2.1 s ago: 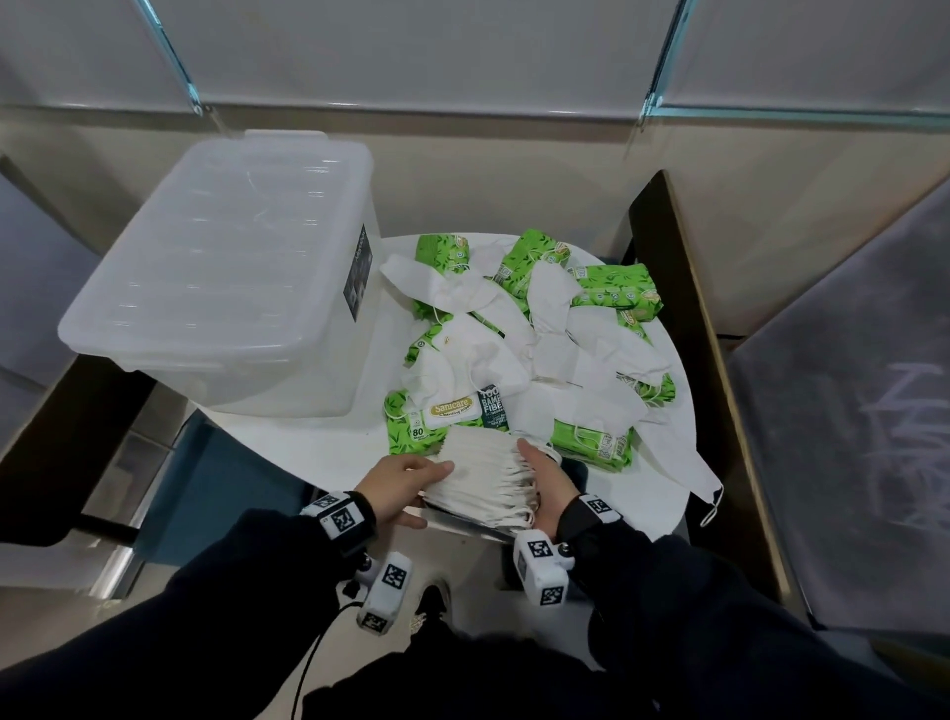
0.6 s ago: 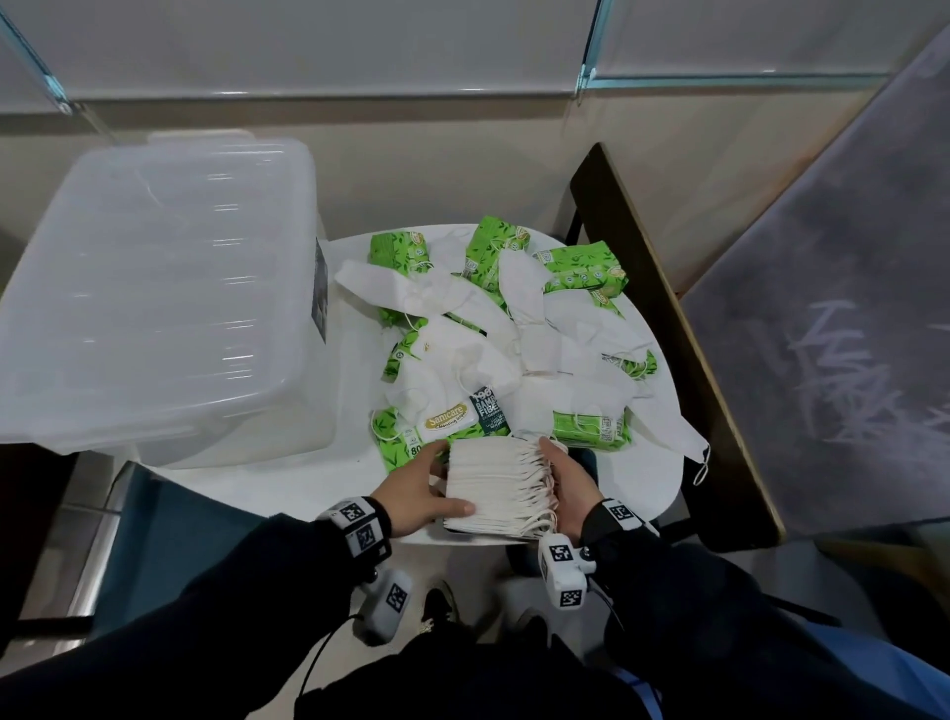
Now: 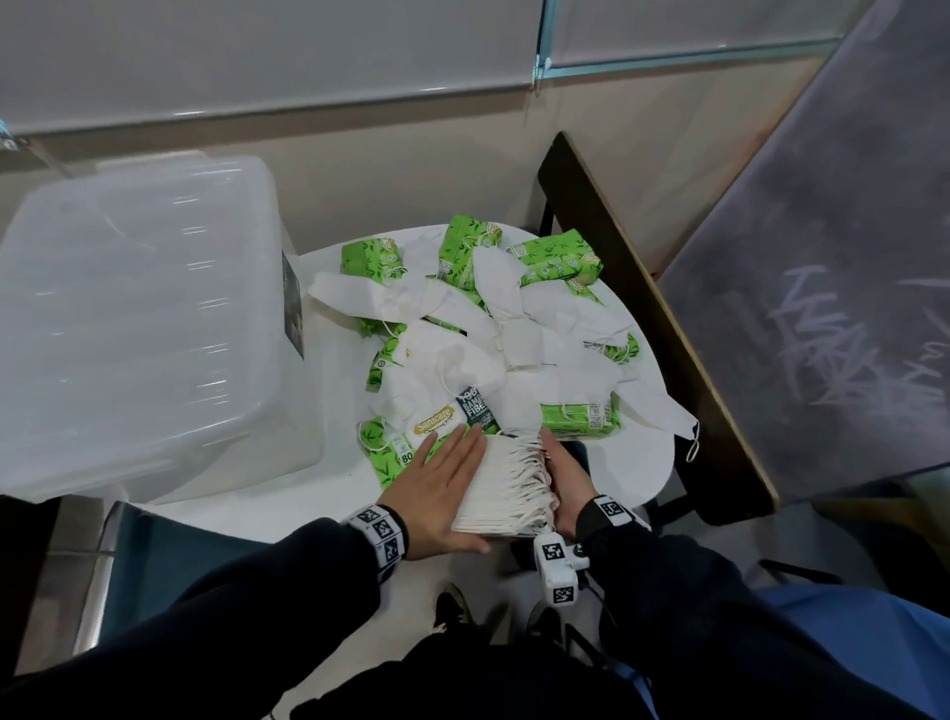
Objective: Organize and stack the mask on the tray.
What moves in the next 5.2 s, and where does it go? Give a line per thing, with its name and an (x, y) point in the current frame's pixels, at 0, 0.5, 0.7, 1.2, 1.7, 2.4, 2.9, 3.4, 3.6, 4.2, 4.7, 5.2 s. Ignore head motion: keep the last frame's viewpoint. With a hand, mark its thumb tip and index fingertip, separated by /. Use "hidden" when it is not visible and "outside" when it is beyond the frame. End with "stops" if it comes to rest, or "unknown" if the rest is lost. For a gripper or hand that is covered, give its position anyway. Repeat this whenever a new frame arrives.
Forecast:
white folded mask: (576, 313) (576, 313) (576, 313) (576, 313) (576, 313) (576, 313) (569, 307) (588, 290) (565, 294) (558, 338) (516, 295) (458, 287)
white folded mask: (658, 407) (658, 407) (658, 407) (658, 407) (658, 407) hidden hidden hidden hidden (640, 387) (609, 275) (518, 263)
left hand: (498, 548)/(482, 438) (487, 527)/(495, 434) (485, 527)/(504, 434) (517, 546)/(492, 431) (439, 435)/(435, 475) (459, 374)/(458, 363) (519, 382)/(527, 345) (506, 304)/(490, 321) (584, 308)/(580, 304) (562, 339)/(560, 330) (522, 299)/(520, 289) (468, 292)/(464, 291)
right hand: (535, 428)/(500, 450) (550, 433)/(511, 450) (548, 432)/(506, 449) (534, 424)/(507, 451) (516, 427)/(514, 450) (603, 375)/(598, 380) (598, 307)/(611, 294) (611, 290)/(612, 285) (593, 304)/(594, 298) (646, 391)/(654, 381) (609, 276)/(606, 268) (504, 291)/(498, 279)

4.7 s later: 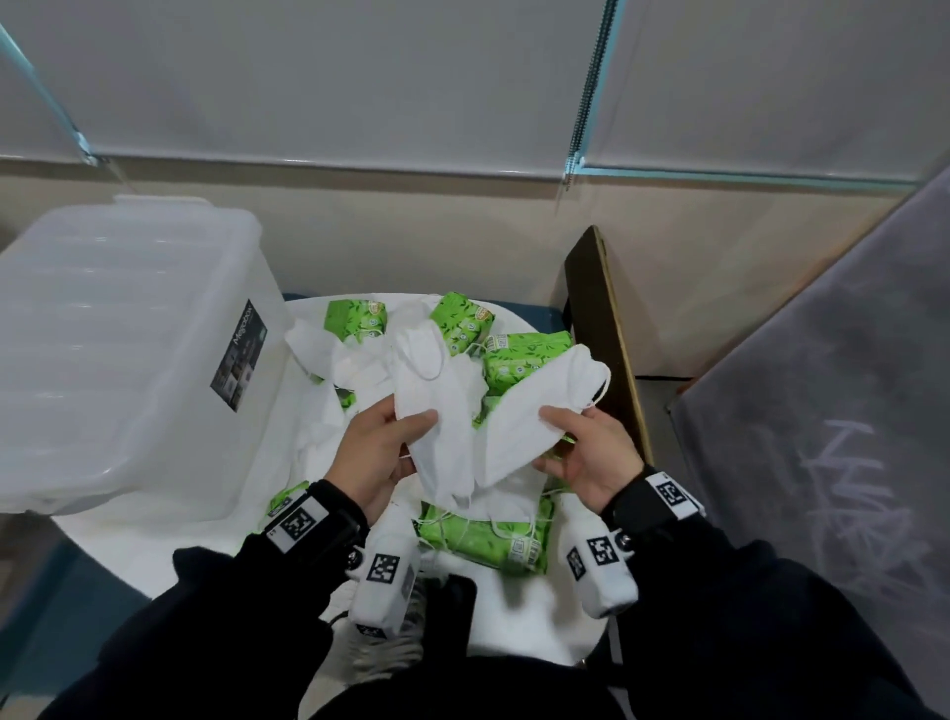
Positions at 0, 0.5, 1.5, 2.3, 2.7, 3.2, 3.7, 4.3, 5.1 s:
white folded mask: (433, 408) (364, 388) (278, 399) (464, 432) (435, 457) (391, 507) (364, 511) (408, 493) hidden
white folded mask: (537, 411) (412, 381) (268, 397) (448, 445) (433, 474) (391, 517) (360, 517) hidden hidden
white folded mask: hidden hidden hidden hidden hidden (489, 458) (489, 458) (463, 484) (539, 480)
white folded mask: hidden hidden hidden hidden hidden hidden hidden (459, 442) (439, 366)
left hand: (430, 416)/(437, 403) (355, 403)/(370, 394) (262, 407)/(286, 390) (318, 404)/(331, 391) (295, 359)/(296, 365) (311, 478)/(301, 490) (287, 496)/(277, 508) (441, 439)/(459, 426) (425, 373)/(434, 372)
right hand: (540, 411)/(543, 400) (416, 403)/(415, 388) (370, 409)/(369, 403) (616, 437)/(632, 465) (571, 482)/(588, 465) (503, 519)/(498, 514) (471, 500)/(466, 496) (487, 515)/(488, 480) (542, 501)/(536, 499)

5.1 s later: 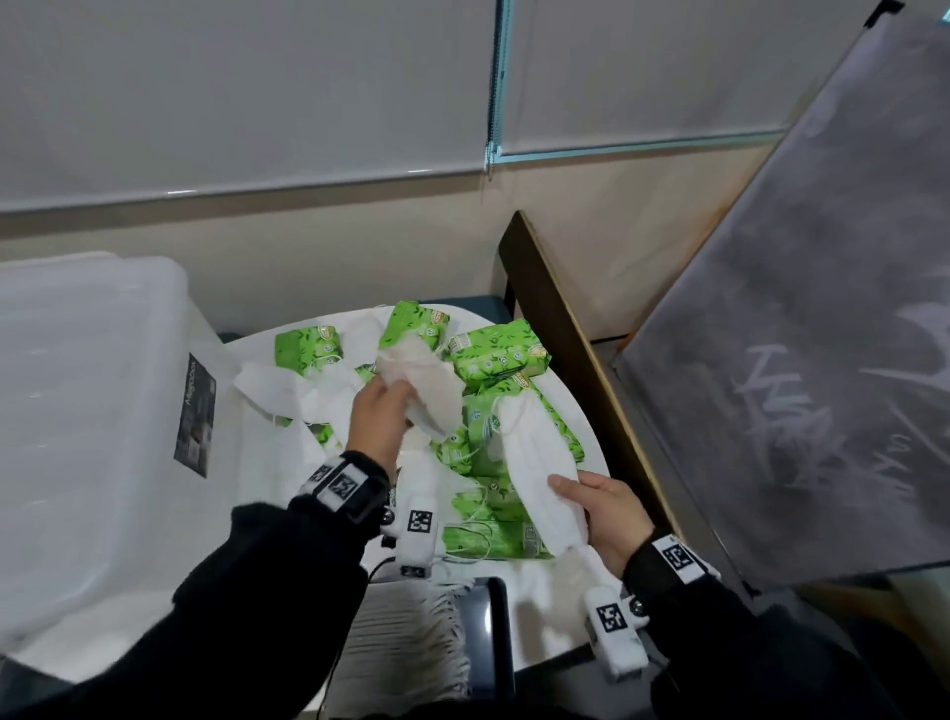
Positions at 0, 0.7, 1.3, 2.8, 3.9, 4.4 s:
white folded mask: (540, 468) (474, 477) (445, 485) (376, 548) (438, 469) (469, 502)
white folded mask: (423, 382) (441, 468) (437, 486) (373, 545) (434, 466) (469, 498)
left hand: (410, 392)/(419, 389) (472, 499)/(462, 484) (326, 473)/(342, 432) (286, 548)/(278, 533) (293, 438)/(296, 445) (356, 482)/(351, 476)
right hand: (550, 487)/(543, 486) (503, 470)/(483, 466) (490, 545)/(473, 505) (480, 543)/(487, 527) (576, 435)/(595, 439) (579, 491)/(574, 486)

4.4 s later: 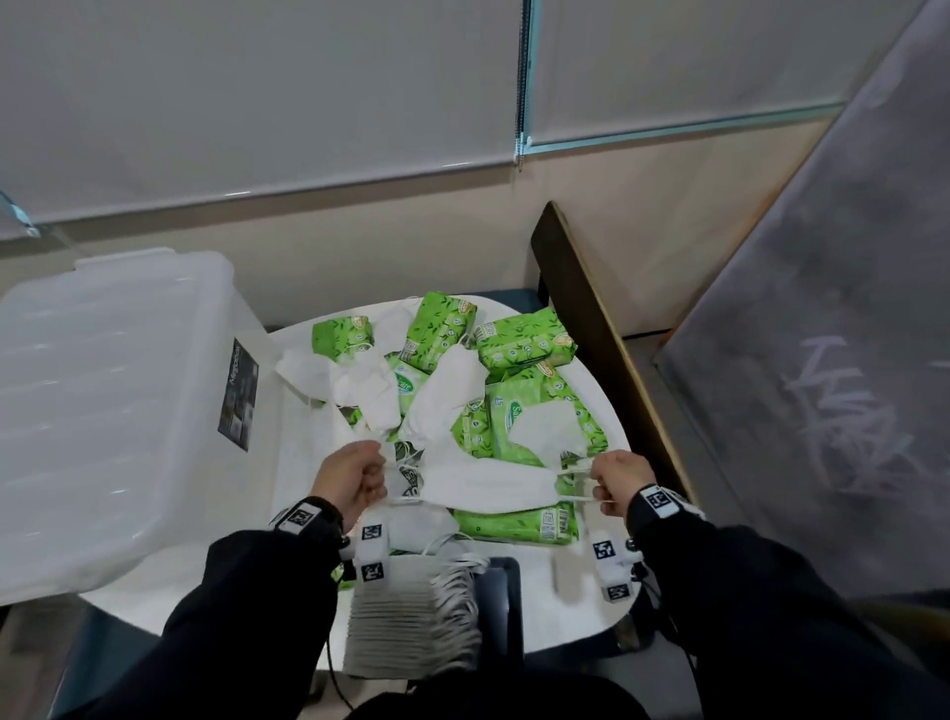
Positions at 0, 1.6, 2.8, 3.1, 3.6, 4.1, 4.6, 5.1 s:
white folded mask: (304, 373) (287, 356) (533, 469) (536, 500) (527, 531) (463, 524) (436, 494) (456, 476)
white folded mask: (367, 389) (377, 377) (543, 478) (538, 510) (528, 536) (467, 528) (439, 498) (458, 480)
left hand: (379, 460)/(374, 454) (307, 374)/(282, 361) (529, 500)/(544, 467) (504, 495)/(493, 475) (478, 536)/(451, 542) (421, 520)/(403, 544) (351, 506)/(343, 518) (370, 462)/(368, 485)
right hand: (599, 478)/(593, 473) (390, 399)/(402, 386) (553, 486)/(543, 473) (580, 512)/(573, 479) (616, 488)/(612, 494) (527, 509)/(558, 513) (553, 454)/(563, 465) (577, 448)/(585, 463)

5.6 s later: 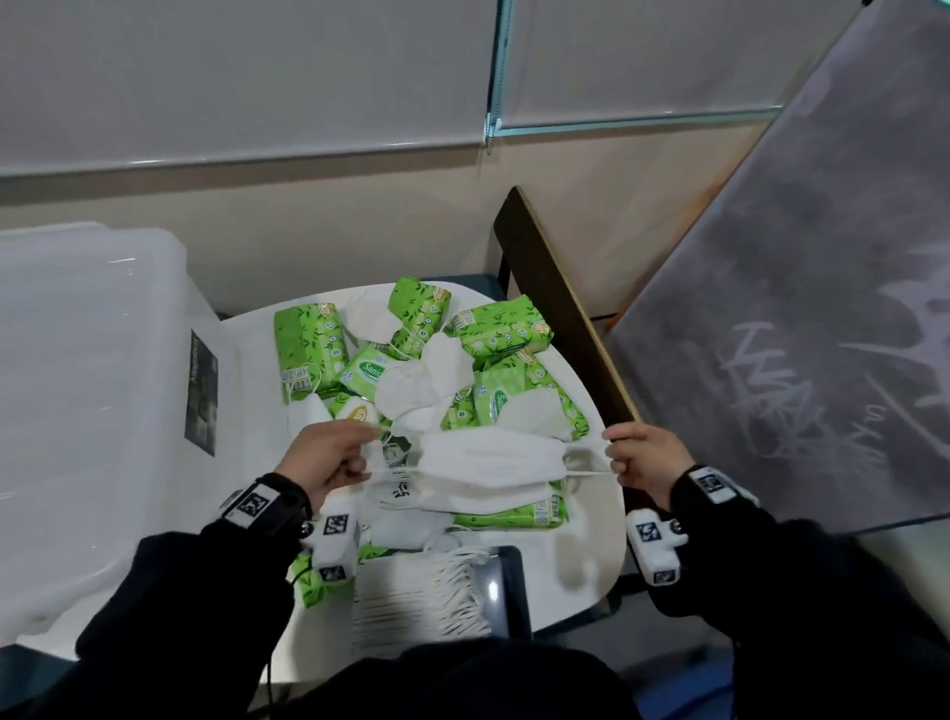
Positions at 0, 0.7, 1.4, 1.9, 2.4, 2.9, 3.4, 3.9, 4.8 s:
white folded mask: (490, 457) (486, 486) (484, 485) (481, 485) (481, 485) (481, 485) (481, 485) (481, 485) hidden
white folded mask: (490, 462) (488, 490) (485, 489) hidden hidden hidden hidden hidden hidden
white folded mask: (371, 319) (371, 319) (371, 319) (371, 319) (366, 331) (388, 326) (374, 362) (468, 370) (519, 425)
white folded mask: hidden hidden hidden (446, 361) (444, 366) (486, 360) (499, 350) (529, 394) (539, 440)
left hand: (377, 433)/(372, 435) (405, 488)/(386, 463) (458, 511)/(460, 463) (331, 360)/(342, 353) (356, 341)/(342, 327) (386, 330)/(390, 320) (344, 375)/(326, 352) (446, 380)/(453, 372) (385, 488)/(417, 446)
right hand: (607, 457)/(604, 443) (550, 481)/(559, 449) (508, 512)/(496, 446) (457, 342)/(464, 353) (450, 348)/(454, 344) (511, 327)/(515, 313) (548, 351)/(539, 334) (581, 407)/(567, 390) (602, 410)/(599, 398)

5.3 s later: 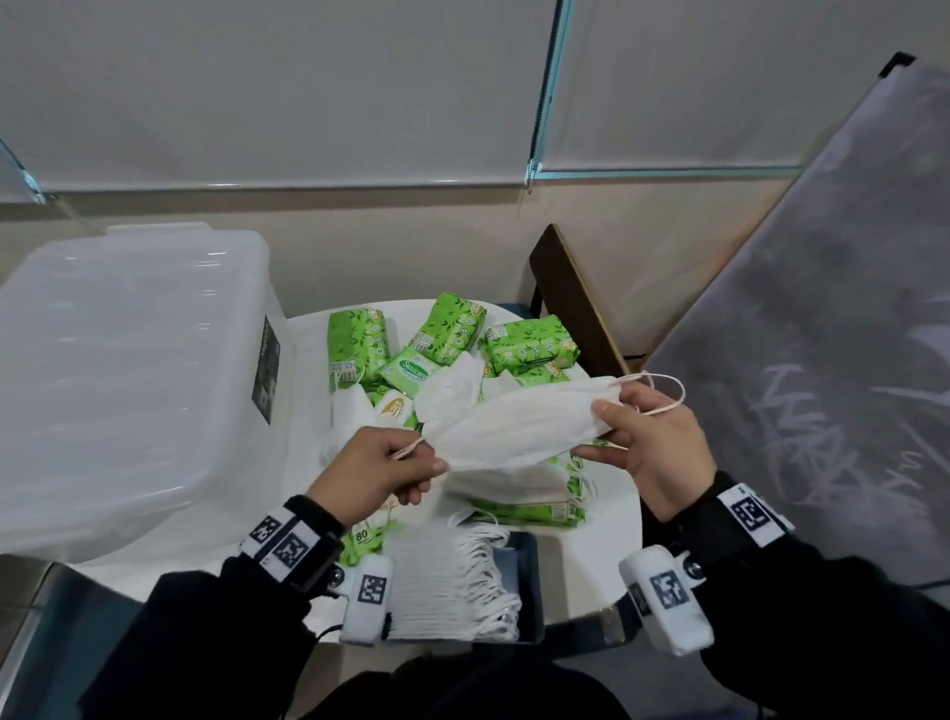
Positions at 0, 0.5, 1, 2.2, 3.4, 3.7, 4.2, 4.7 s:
white folded mask: (520, 423) (489, 425) (502, 451) (498, 483) (499, 480) (490, 461) (538, 435) (527, 432)
white folded mask: (522, 429) (486, 433) (504, 454) (503, 483) hidden hidden hidden hidden
white folded mask: (352, 422) (352, 422) (352, 422) (352, 422) (353, 412) (342, 424) (381, 372) (476, 409)
left hand: (441, 467)/(429, 478) (323, 387)/(321, 400) (393, 404)/(380, 409) (467, 501)/(476, 465) (372, 436)/(368, 407) (345, 441)/(306, 411) (359, 376)/(362, 365) (468, 410)/(470, 401)
right hand: (594, 408)/(589, 407) (622, 427)/(626, 421) (625, 450)/(626, 439) (533, 506)/(526, 463) (504, 485)/(510, 451) (509, 485)/(521, 463) (523, 436)/(533, 439) (525, 421)/(519, 415)

